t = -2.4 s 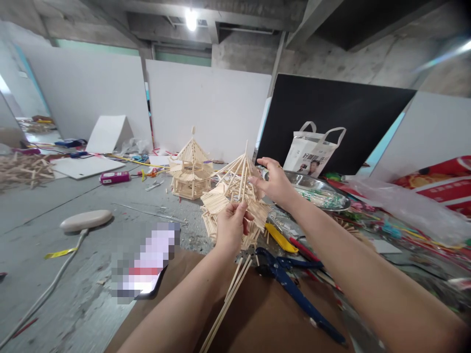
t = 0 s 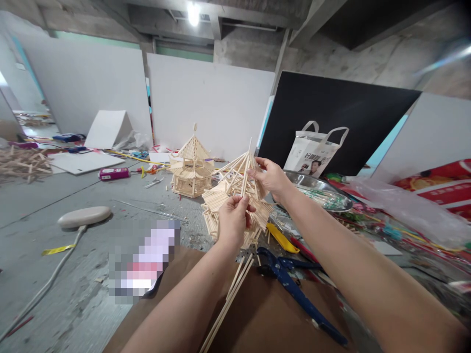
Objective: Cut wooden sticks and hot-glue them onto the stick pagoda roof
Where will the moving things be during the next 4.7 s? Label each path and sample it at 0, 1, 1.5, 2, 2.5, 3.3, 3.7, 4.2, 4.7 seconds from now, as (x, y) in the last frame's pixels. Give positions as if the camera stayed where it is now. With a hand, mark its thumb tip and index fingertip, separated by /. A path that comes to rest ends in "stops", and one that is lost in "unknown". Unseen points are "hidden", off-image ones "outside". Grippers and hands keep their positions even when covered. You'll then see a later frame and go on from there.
left hand: (249, 194)/(246, 202) (247, 193)/(245, 201) (248, 193)/(246, 202) (248, 194)/(246, 199) (244, 195)/(244, 199) (246, 191)/(244, 189) (245, 190)/(247, 193) (245, 190)/(246, 192) (245, 200)/(244, 188)
right hand: (246, 169)/(251, 161) (245, 160)/(245, 152) stops

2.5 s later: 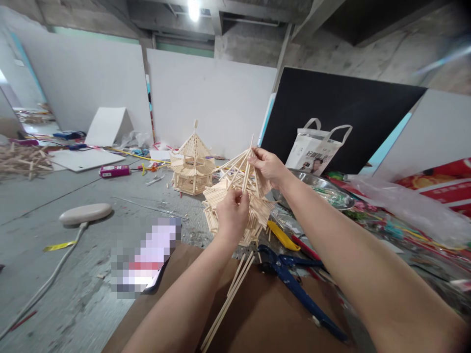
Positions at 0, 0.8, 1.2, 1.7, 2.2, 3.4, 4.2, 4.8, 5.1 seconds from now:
left hand: (246, 193)/(245, 196) (248, 188)/(246, 186) (247, 187)/(248, 191) (247, 187)/(248, 190) (247, 197)/(246, 186) (244, 197)/(243, 192) (244, 197)/(239, 197) (272, 205)/(267, 210) (284, 229)/(279, 236)
right hand: (246, 157)/(243, 151) (247, 157)/(244, 151) (247, 157)/(245, 151) (247, 157)/(245, 151) (247, 157)/(244, 150) (250, 158)/(243, 150) (272, 180)/(268, 167) (268, 244)/(260, 243) (251, 279)/(244, 281)

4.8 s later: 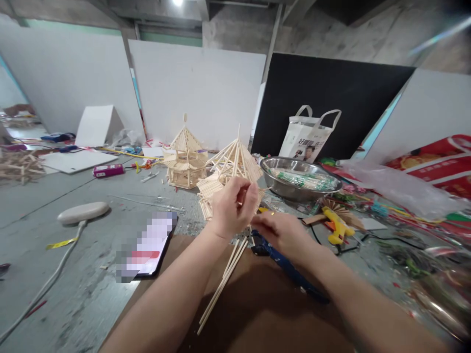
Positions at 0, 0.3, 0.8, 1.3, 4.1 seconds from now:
thin wooden stick: hidden (224, 285) (227, 270) (249, 180) (232, 168)
left hand: (254, 188)/(250, 193) (264, 208)/(261, 215) (251, 202)/(249, 209) (249, 183)/(252, 198) (233, 178)/(235, 185)
right hand: (255, 225)/(249, 225) (242, 258)/(237, 261) (238, 263)/(236, 265) (254, 185)/(247, 181) (230, 156)/(236, 142)

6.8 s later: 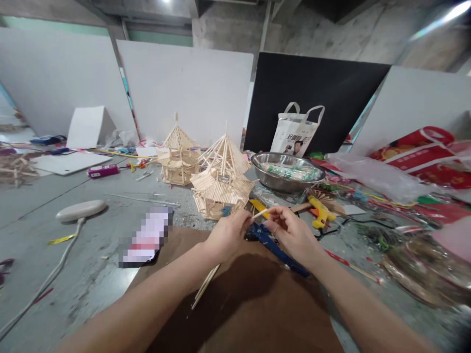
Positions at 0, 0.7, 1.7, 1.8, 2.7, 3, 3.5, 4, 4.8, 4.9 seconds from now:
blue-handled cutters: (270, 243) (281, 218) (277, 237) (268, 243) (260, 247) (262, 247) (261, 248) (261, 249) (263, 232) (261, 229)
thin wooden stick: (260, 214) (236, 230) (241, 235) (241, 235) (242, 239) (241, 239) (242, 240) (237, 239) (234, 218) (237, 222)
left hand: (249, 220)/(249, 224) (238, 237)/(236, 229) (238, 237)/(236, 248) (237, 237)/(233, 249) (239, 241)/(237, 250) (239, 240)/(236, 250) (239, 241)/(236, 251) (240, 240)/(234, 251) (231, 224)/(234, 224) (236, 228)/(239, 227)
right hand: (267, 223)/(267, 217) (283, 238)/(292, 238) (268, 249)/(268, 231) (266, 254)/(262, 230) (263, 262)/(257, 238) (263, 261)/(259, 237) (266, 263)/(259, 238) (266, 264)/(259, 244) (262, 237)/(265, 223) (257, 232)/(255, 220)

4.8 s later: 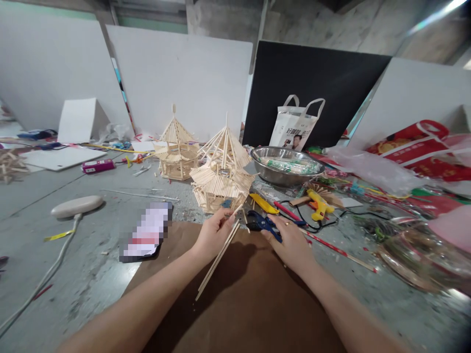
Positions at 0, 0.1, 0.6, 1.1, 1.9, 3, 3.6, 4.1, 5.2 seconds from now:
thin wooden stick: (235, 211) (239, 214) (235, 183) (223, 152) stops
left hand: (233, 217)/(235, 217) (238, 220)/(241, 220) (225, 195)/(228, 199) (218, 164)/(221, 170) (219, 164)/(222, 167) stops
right hand: (264, 229)/(267, 215) (259, 224)/(257, 212) (243, 166)/(245, 171) (233, 134)/(239, 129) (222, 140)/(228, 131) stops

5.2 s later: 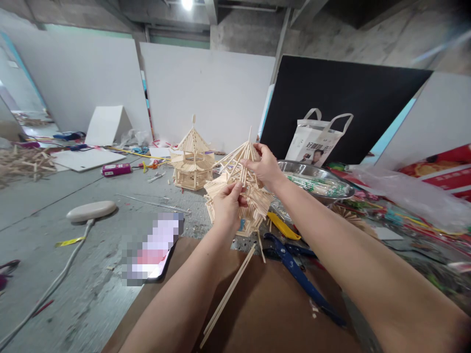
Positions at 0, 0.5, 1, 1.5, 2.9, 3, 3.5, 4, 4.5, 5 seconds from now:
yellow hot glue gun: hidden hidden hidden (347, 248) (379, 193) (367, 184) (279, 174) (274, 173) (273, 174) (282, 153)
thin wooden stick: (243, 171) (243, 171) (244, 168) (236, 171) stops
left hand: (243, 182)/(242, 185) (241, 183)/(242, 185) (243, 182)/(242, 186) (236, 184)/(237, 191) (232, 182)/(232, 191) stops
right hand: (242, 160)/(250, 146) (241, 160)/(250, 145) (262, 158)/(269, 147) (318, 224)/(320, 230) (357, 211)/(354, 213) (342, 204)/(350, 207) (269, 193)/(284, 202) (263, 191)/(279, 202) (263, 192)/(279, 202) (272, 168)/(283, 179)

